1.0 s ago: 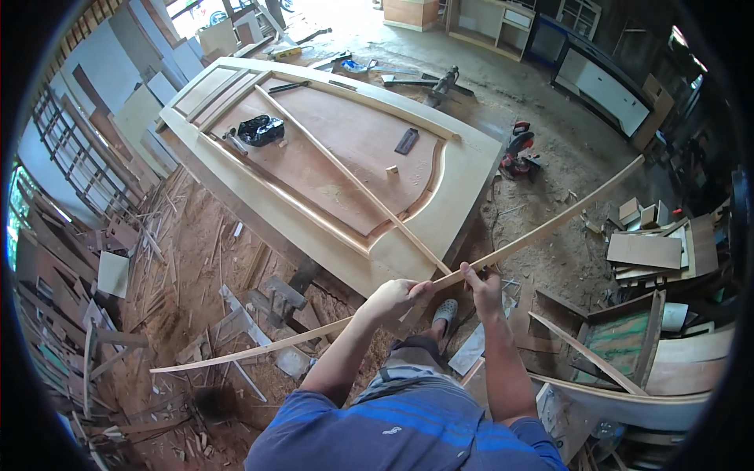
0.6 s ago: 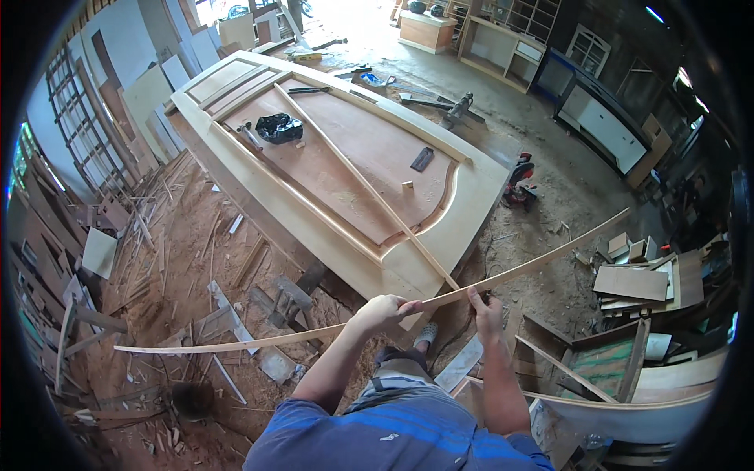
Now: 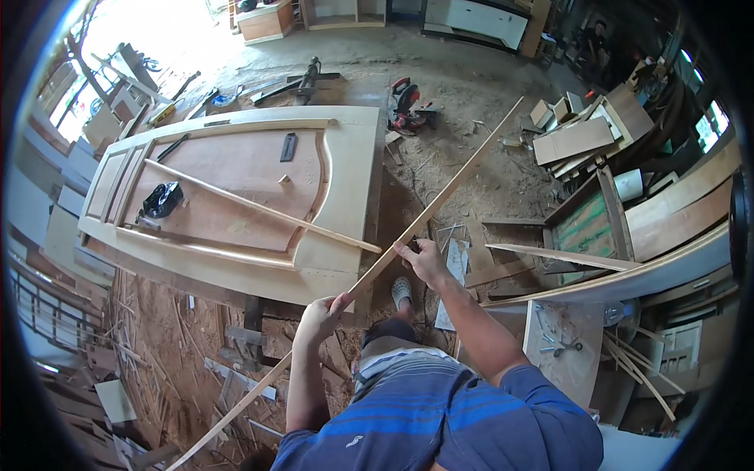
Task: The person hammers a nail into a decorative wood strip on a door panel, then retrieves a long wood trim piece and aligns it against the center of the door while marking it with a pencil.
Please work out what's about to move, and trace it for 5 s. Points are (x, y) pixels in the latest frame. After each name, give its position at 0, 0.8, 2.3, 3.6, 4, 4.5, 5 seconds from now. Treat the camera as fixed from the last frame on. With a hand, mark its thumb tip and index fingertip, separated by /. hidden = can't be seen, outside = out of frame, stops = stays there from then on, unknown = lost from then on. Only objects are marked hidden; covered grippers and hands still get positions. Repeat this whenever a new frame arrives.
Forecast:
long thin wood trim strip: (351, 294) (380, 193) (419, 55) (431, 23) (417, 15) (405, 7) (412, 9)
small dark pencil: (413, 245) (431, 156) (436, 44) (424, 14) outside hidden hidden
left hand: (347, 295)/(343, 305) (377, 191)/(372, 210) (421, 48)/(420, 58) (432, 18)/(433, 26) (416, 3)/(417, 11) outside/(401, 5) (407, 6)/(411, 13)
right hand: (397, 243)/(402, 255) (420, 158)/(426, 169) (431, 45)/(432, 49) (424, 15)/(426, 17) outside outside outside/(379, 2)

